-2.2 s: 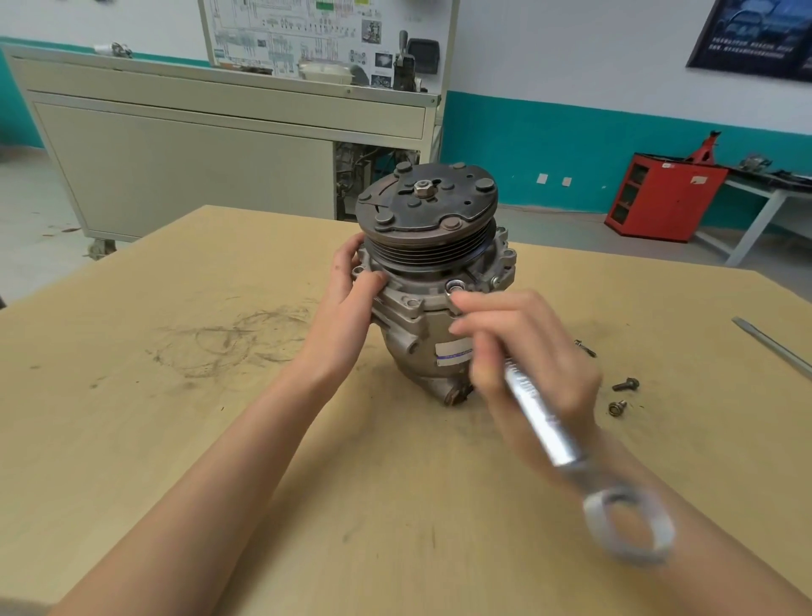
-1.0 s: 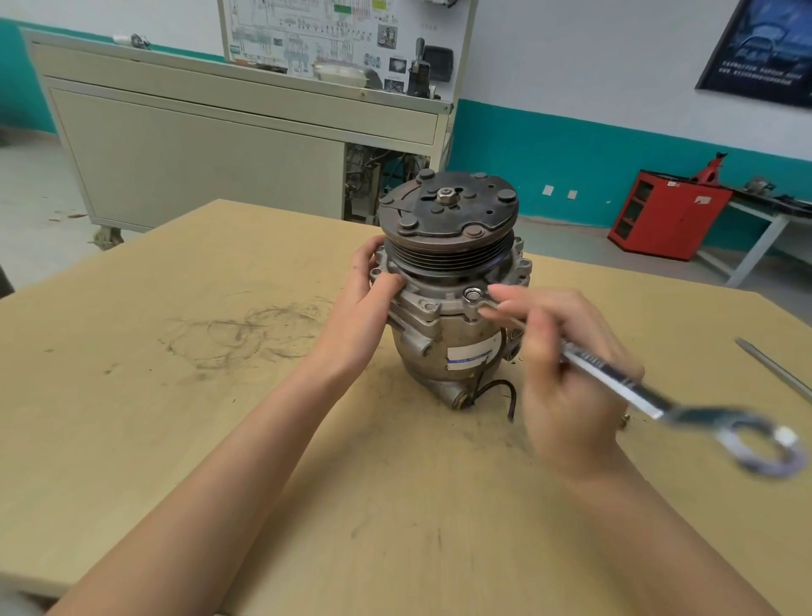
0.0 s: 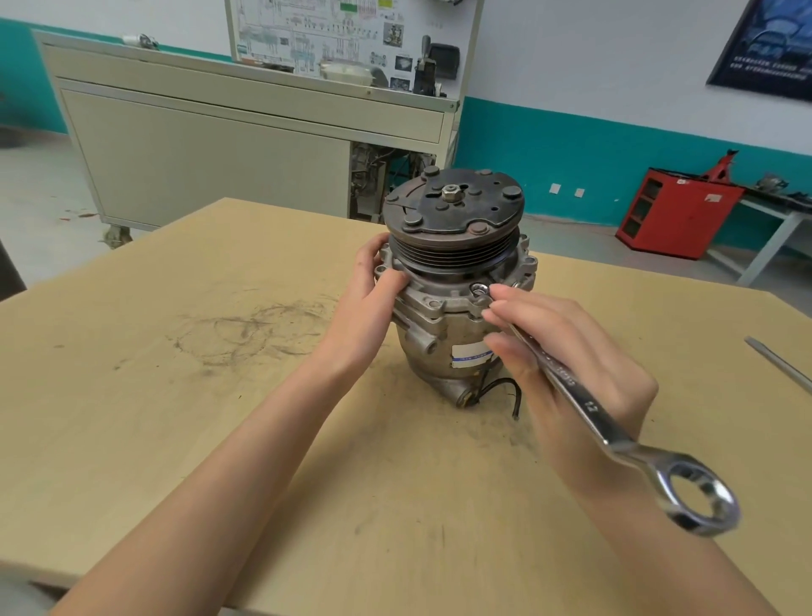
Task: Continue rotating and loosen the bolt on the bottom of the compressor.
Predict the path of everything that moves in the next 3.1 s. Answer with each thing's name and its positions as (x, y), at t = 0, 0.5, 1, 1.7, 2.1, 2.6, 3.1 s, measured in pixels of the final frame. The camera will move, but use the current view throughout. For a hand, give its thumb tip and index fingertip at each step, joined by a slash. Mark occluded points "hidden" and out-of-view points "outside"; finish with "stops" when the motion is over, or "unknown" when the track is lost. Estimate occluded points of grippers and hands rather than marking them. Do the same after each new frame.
silver double-ended ring wrench: (571, 387) (602, 267) (552, 390) (651, 283) (567, 387) (586, 387) (648, 271)
right hand: (505, 322)/(501, 304) (574, 244)/(543, 262) (488, 314)/(487, 307) (623, 232)/(548, 265) (508, 306)/(495, 305) (537, 294)/(493, 315) (608, 227)/(552, 254)

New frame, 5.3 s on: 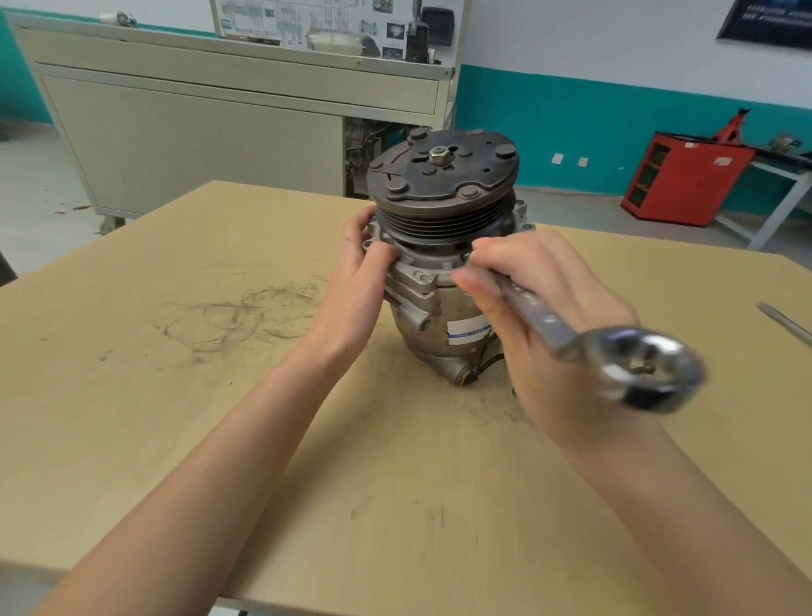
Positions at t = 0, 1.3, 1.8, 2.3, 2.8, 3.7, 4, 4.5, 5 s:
silver double-ended ring wrench: (543, 320) (551, 320) (617, 233) (573, 341) (645, 211) (624, 213) (638, 288) (650, 276) (603, 323)
right hand: (470, 253)/(474, 263) (471, 264)/(480, 266) (560, 220)/(539, 234) (500, 270)/(487, 269) (600, 176)/(550, 211) (590, 179)/(536, 213) (543, 226)/(507, 236) (559, 216)/(520, 244) (516, 246)/(490, 252)

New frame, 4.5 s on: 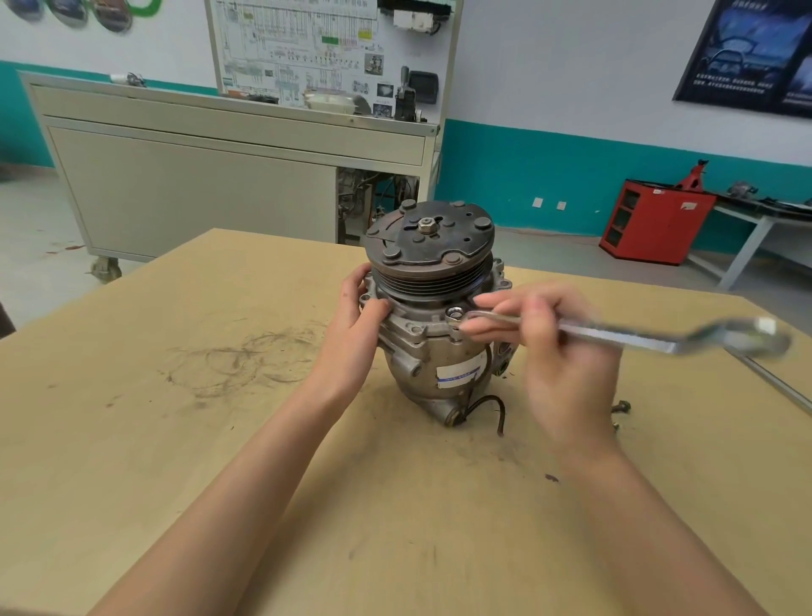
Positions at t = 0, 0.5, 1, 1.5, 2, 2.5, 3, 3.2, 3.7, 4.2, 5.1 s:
silver double-ended ring wrench: (603, 333) (565, 374) (546, 406) (609, 297) (592, 298) (578, 352) (577, 288) (592, 276) (517, 420) (580, 333) (648, 297)
right hand: (527, 281)/(497, 304) (491, 311)/(471, 312) (490, 325)/(463, 344) (564, 255)/(518, 275) (531, 267)/(505, 287) (497, 304)/(480, 302) (536, 265)/(508, 286) (564, 252)/(516, 275) (458, 342)/(455, 348) (510, 295)/(488, 289) (566, 268)/(534, 252)

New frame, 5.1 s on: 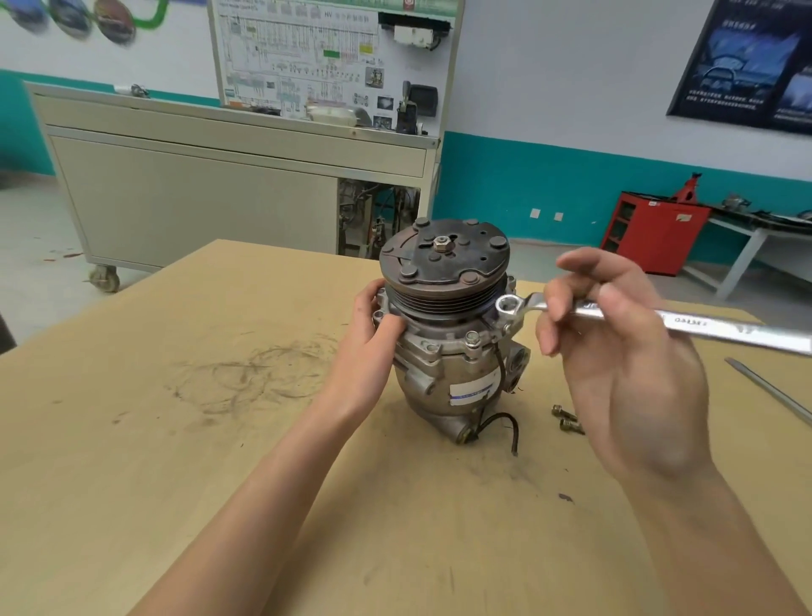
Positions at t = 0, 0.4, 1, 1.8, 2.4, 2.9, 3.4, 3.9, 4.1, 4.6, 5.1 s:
silver double-ended ring wrench: (672, 321) (614, 375) (584, 264) (593, 283) (525, 433) (607, 404) (631, 271) (475, 460) (538, 436) (625, 263) (480, 458)
right hand: (586, 290)/(555, 275) (526, 325)/(510, 331) (537, 245)/(515, 255) (534, 274)/(511, 284) (461, 376)/(476, 350) (543, 337)/(498, 354) (580, 245)/(534, 272) (434, 391)/(467, 359) (477, 363)/(474, 358) (588, 233)/(544, 264) (439, 375)/(469, 360)

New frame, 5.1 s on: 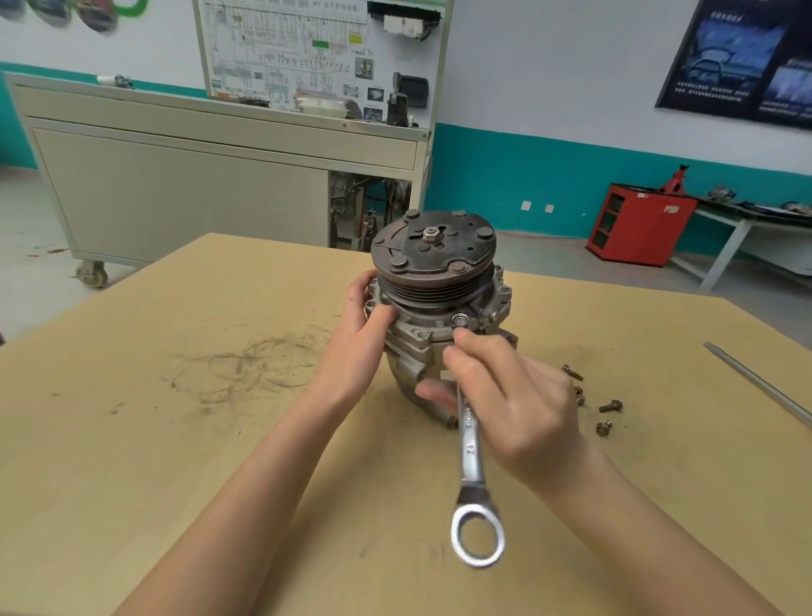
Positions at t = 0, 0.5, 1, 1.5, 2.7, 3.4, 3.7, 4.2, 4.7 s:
silver double-ended ring wrench: (468, 436) (557, 258) (533, 407) (486, 359) (487, 447) (562, 319) (590, 320) (496, 440) (581, 303)
right hand: (429, 358)/(458, 345) (545, 234)/(508, 263) (477, 337)/(482, 325) (454, 329)/(467, 323) (450, 354)/(466, 367) (513, 316)/(499, 317) (511, 301)/(494, 314) (477, 365)/(477, 358) (532, 286)/(507, 286)

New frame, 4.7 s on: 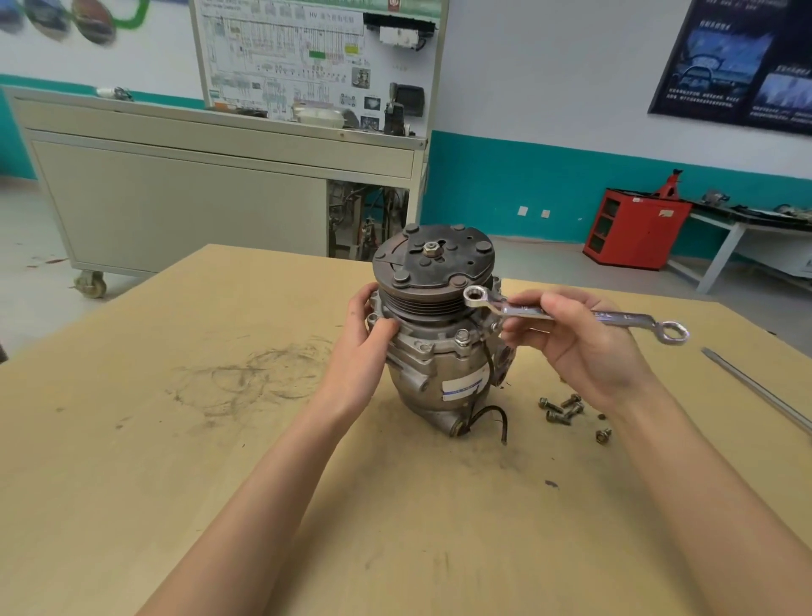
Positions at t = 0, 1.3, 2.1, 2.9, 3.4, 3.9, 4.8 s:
silver double-ended ring wrench: (577, 315) (501, 453) (562, 355) (476, 363) (512, 286) (591, 263) (491, 455)
right hand: (529, 298)/(505, 299) (487, 367)/(481, 361) (509, 349)/(485, 336) (445, 351)/(468, 335) (497, 301)/(494, 293) (571, 274)/(555, 300) (440, 396)/(465, 391)

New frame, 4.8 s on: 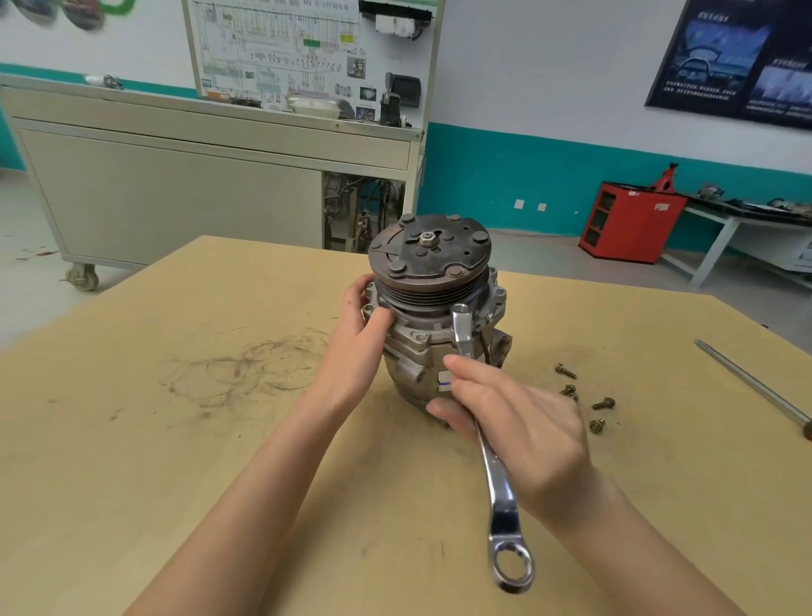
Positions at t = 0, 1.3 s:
silver double-ended ring wrench: (487, 445) (548, 335)
right hand: (436, 386)/(461, 381) (521, 336)/(497, 319)

